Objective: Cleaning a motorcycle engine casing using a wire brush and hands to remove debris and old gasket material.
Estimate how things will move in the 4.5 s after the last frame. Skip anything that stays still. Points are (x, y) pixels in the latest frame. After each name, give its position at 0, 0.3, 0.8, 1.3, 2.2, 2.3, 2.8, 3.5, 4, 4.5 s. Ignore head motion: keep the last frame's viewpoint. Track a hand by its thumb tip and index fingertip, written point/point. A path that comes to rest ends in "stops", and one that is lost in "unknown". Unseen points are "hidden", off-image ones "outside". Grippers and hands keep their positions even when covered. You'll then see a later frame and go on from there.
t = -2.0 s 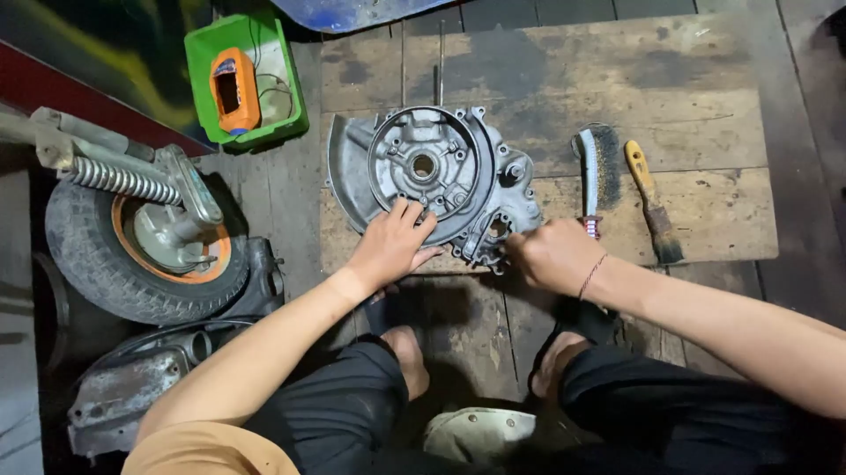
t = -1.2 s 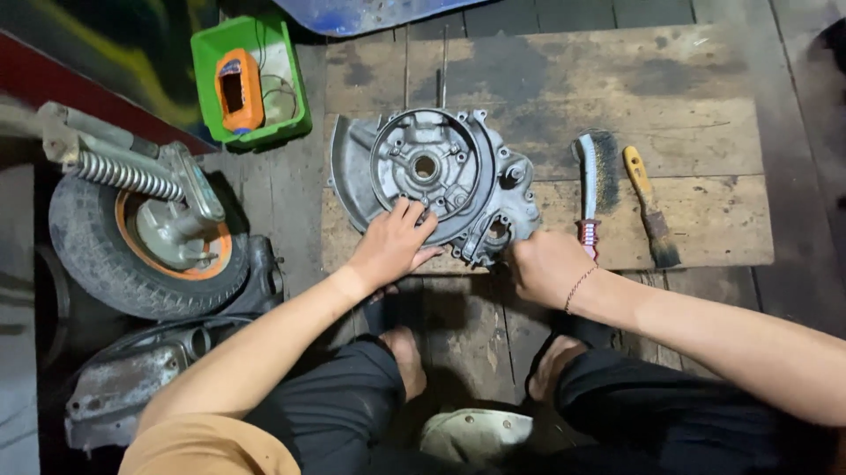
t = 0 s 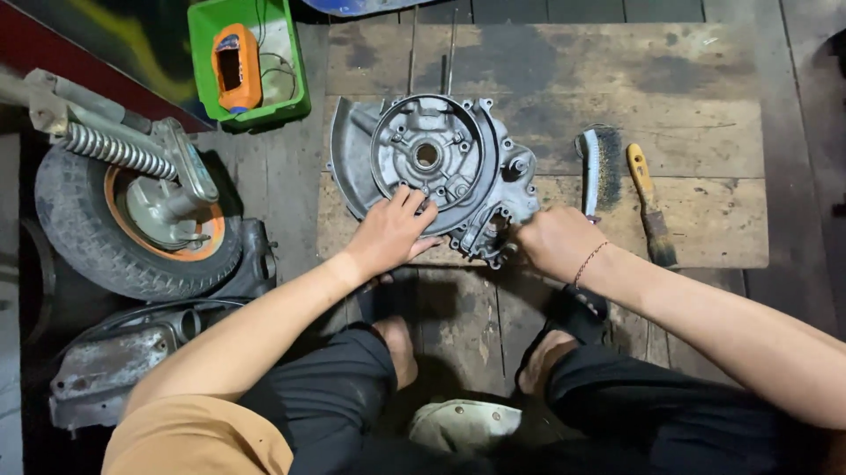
right hand: (525, 246)/(533, 246) (519, 246)/(513, 240) (521, 263)/(516, 253) (516, 263)/(510, 244) (523, 254)/(526, 252) (513, 250)/(513, 245) (509, 217)/(521, 214) (508, 232)/(518, 231) (503, 237)/(512, 238) (508, 222)/(512, 222)

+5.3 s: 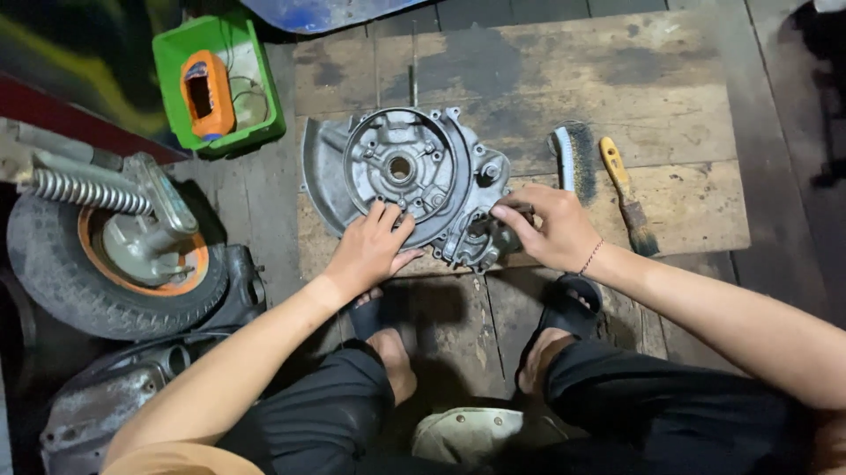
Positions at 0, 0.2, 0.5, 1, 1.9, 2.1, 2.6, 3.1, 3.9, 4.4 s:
silver engine casing: (410, 186) (413, 184) (412, 184) (410, 184) (418, 194) (422, 198) (432, 200) (434, 201) (449, 207) (453, 214)
small thin wire brush: (513, 211) (537, 187) (558, 221) (539, 228) hidden hidden hidden hidden hidden hidden
left hand: (419, 253)/(409, 221) (418, 253)/(407, 223) (417, 252)/(406, 221) (419, 252)/(406, 221) (396, 260)/(393, 239) (404, 270)/(396, 246) (455, 270)/(426, 253) (362, 185)/(327, 186) (384, 241)/(371, 235) (417, 279)/(397, 290)
right hand: (497, 207)/(496, 210) (524, 184)/(526, 203) (544, 240)/(546, 242) (535, 240)/(538, 239) (490, 285)/(480, 281) (496, 265)/(491, 263) (523, 231)/(523, 233) (523, 227)/(526, 225) (542, 194)/(546, 191) (528, 152)/(533, 155)

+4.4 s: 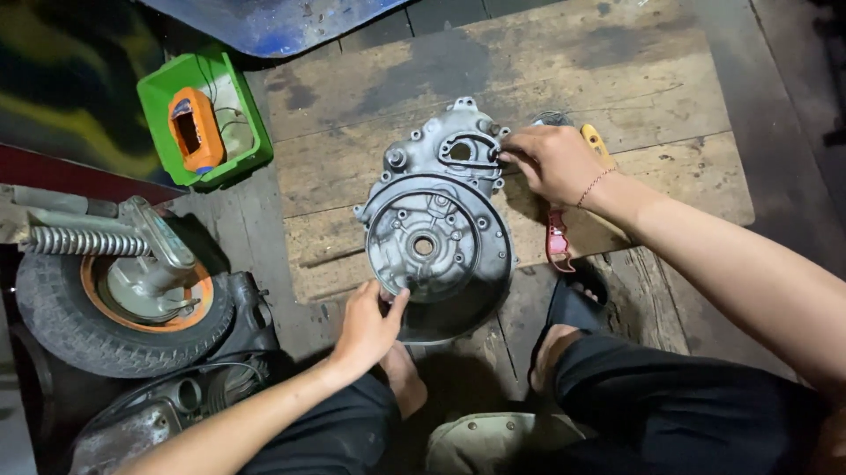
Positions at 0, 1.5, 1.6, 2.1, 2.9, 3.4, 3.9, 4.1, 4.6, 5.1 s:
left hand: (407, 294)/(388, 306) (392, 253)/(365, 225) (391, 253)/(364, 223) (389, 250)/(365, 222) (427, 183)/(419, 170) (479, 149)/(475, 139) (477, 148)/(472, 132) stops
right hand: (503, 154)/(510, 156) (511, 201)/(509, 195) (515, 202)/(511, 193) (512, 207)/(507, 202) (505, 195)/(498, 187) (506, 205)/(501, 188) (502, 197)/(502, 182) (503, 197)/(501, 186) (503, 198)/(499, 188) (503, 201)/(497, 193)

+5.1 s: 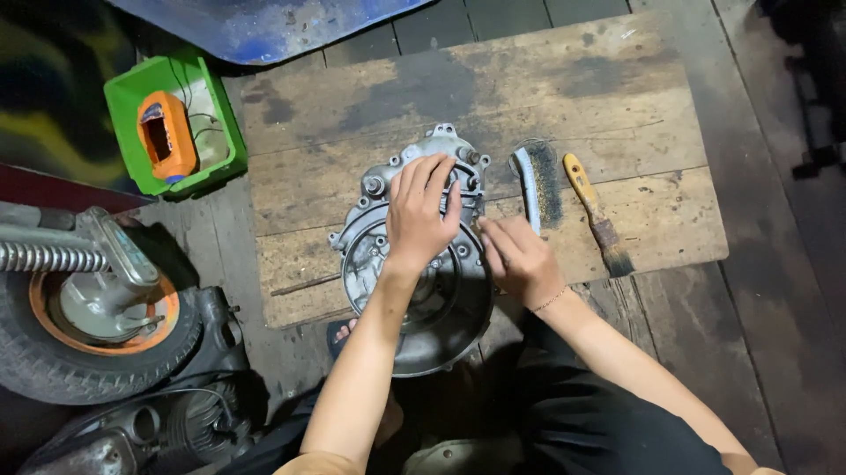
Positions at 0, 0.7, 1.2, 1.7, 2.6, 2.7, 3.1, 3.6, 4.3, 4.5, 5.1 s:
small thin wire brush: (493, 243) (497, 243) (496, 241) (505, 233) (488, 236) (489, 228) (508, 221) (505, 202) (503, 224) (500, 232) (501, 231)
left hand: (457, 182)/(453, 160) (452, 178)/(451, 161) (422, 166)/(377, 133) (409, 174)/(394, 151) stops
right hand: (484, 233)/(478, 224) (486, 234)/(483, 226) (485, 234)/(480, 226) (487, 229)/(484, 218) (479, 235)/(476, 220) (479, 223)/(477, 214) (494, 220)/(492, 217) (494, 201)/(492, 205) (489, 226)/(486, 224) (483, 233)/(480, 230) (489, 230)/(484, 222)

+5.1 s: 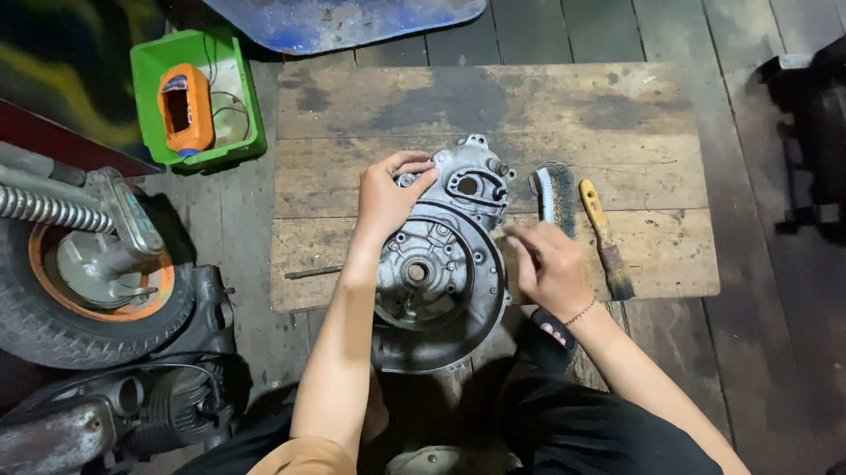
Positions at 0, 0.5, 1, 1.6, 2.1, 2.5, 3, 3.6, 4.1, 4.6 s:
small thin wire brush: (521, 243) (523, 238) (524, 239) (524, 244) (524, 246) (518, 245) (541, 222) (525, 245) (531, 244) (534, 236)
right hand: (510, 240)/(505, 232) (512, 231)/(507, 226) (515, 234)/(512, 226) (510, 245)/(509, 238) (509, 244)/(507, 243) (516, 247)/(508, 234) (537, 219)/(526, 218) (511, 243)/(511, 233) (515, 235)/(512, 231) (524, 228)/(519, 224)

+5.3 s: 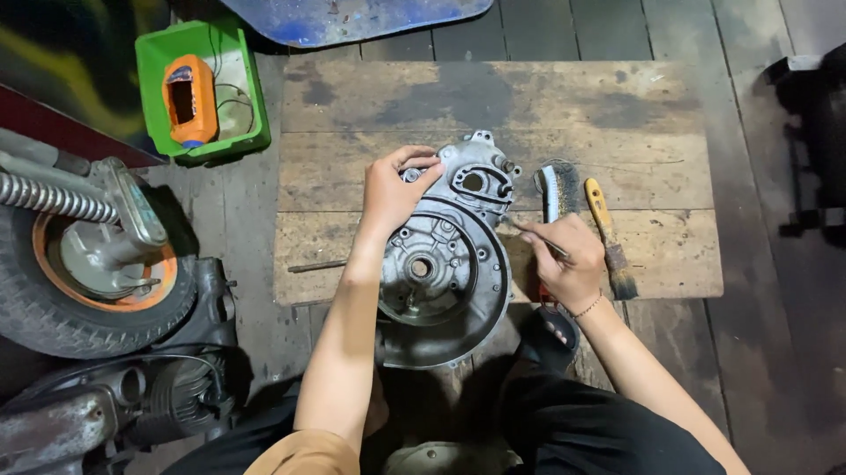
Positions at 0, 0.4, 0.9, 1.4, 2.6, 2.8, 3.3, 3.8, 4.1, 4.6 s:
right hand: (523, 230)/(522, 227) (521, 231)/(516, 227) (522, 232)/(518, 226) (522, 237)/(519, 230) (515, 238)/(515, 231) (520, 236)/(520, 228) (518, 236)/(516, 229) (507, 245)/(509, 241) (517, 242)/(511, 235) (513, 242)/(512, 235)

